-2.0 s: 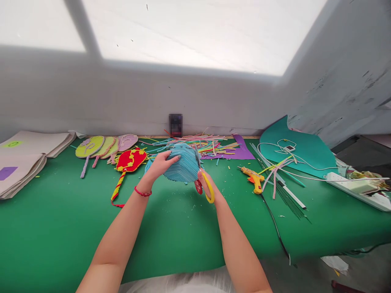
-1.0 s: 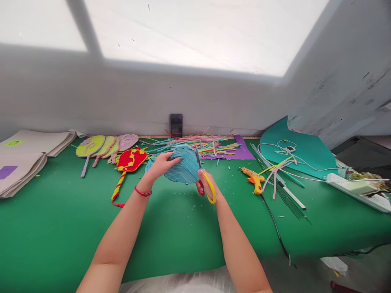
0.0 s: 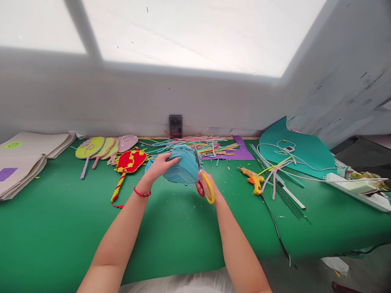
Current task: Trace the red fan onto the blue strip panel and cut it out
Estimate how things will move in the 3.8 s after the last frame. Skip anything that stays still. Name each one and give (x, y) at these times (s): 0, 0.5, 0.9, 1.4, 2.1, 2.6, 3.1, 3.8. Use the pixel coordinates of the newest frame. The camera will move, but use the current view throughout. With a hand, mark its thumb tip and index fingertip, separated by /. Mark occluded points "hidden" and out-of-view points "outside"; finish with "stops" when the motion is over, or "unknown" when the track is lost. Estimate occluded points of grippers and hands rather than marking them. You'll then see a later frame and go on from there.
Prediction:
blue strip panel: (181, 164) (182, 167) (182, 167) (181, 166) (179, 192) (193, 169) stops
scissors with red and yellow handles: (202, 177) (202, 177) (202, 177) (202, 176) (202, 174) (219, 170) (219, 170) (214, 171)
left hand: (181, 158)/(180, 159) (182, 160)/(181, 163) (182, 160)/(181, 162) (181, 159)/(180, 159) (188, 174)/(186, 178) (179, 157)/(185, 165) (194, 168)/(193, 163) (198, 170)/(197, 164)

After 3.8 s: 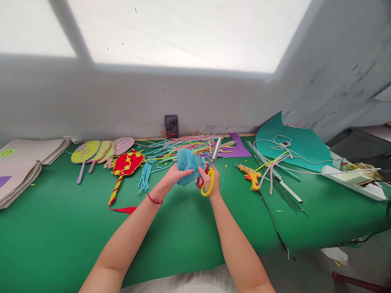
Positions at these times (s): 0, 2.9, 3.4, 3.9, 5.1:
blue strip panel: (190, 165) (172, 152) stops
scissors with red and yellow handles: (210, 170) (194, 174) stops
left hand: (194, 170)/(194, 163) (177, 154)/(172, 148) stops
right hand: (199, 166)/(202, 164) (187, 172)/(185, 173) stops

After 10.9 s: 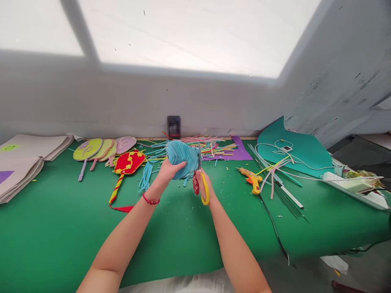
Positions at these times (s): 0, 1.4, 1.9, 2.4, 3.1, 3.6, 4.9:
blue strip panel: (183, 158) (182, 157) (182, 158) (182, 158) (182, 156) (175, 153) (166, 161)
scissors with red and yellow handles: hidden (201, 175) (200, 175) (202, 174) (205, 172) (199, 175) (211, 173)
left hand: (188, 162)/(185, 156) (186, 161)/(183, 155) (187, 162)/(184, 155) (187, 162)/(184, 156) (182, 157)/(181, 153) (174, 154)/(173, 150) (166, 159)/(167, 160)

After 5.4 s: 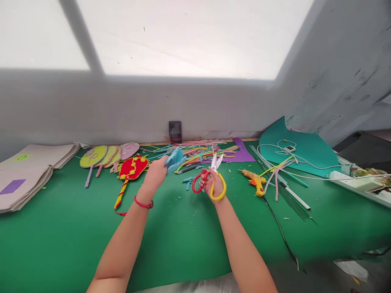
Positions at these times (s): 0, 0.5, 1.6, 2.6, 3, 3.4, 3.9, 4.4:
blue strip panel: (174, 159) (180, 169) (164, 162) (170, 166) (181, 178) (180, 184) (182, 188) hidden
left hand: (171, 162)/(174, 164) (171, 164)/(173, 166) (157, 165)/(162, 166) (168, 168)/(168, 170) (182, 174)/(183, 173) (182, 170)/(182, 173) (183, 168)/(181, 170) (169, 161)/(168, 165)
right hand: (209, 166)/(204, 171) (207, 167)/(203, 172) (201, 175)/(205, 172) (202, 171)/(200, 172) (194, 177)/(190, 174) (190, 182)/(187, 181) (189, 183)/(187, 182) unknown

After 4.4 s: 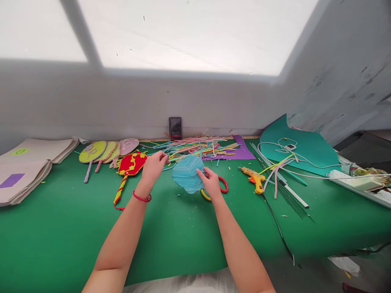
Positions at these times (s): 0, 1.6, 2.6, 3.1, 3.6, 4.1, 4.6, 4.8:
blue strip panel: hidden (185, 175) (183, 179) (185, 181) (184, 183) (184, 183) (188, 179) (187, 179)
left hand: (168, 157)/(168, 161) (180, 158)/(182, 161) (182, 159)/(180, 168) (184, 163)/(182, 170) (186, 165)/(185, 171) (188, 167)/(187, 172) (185, 169)/(181, 172) (185, 169)/(180, 173)

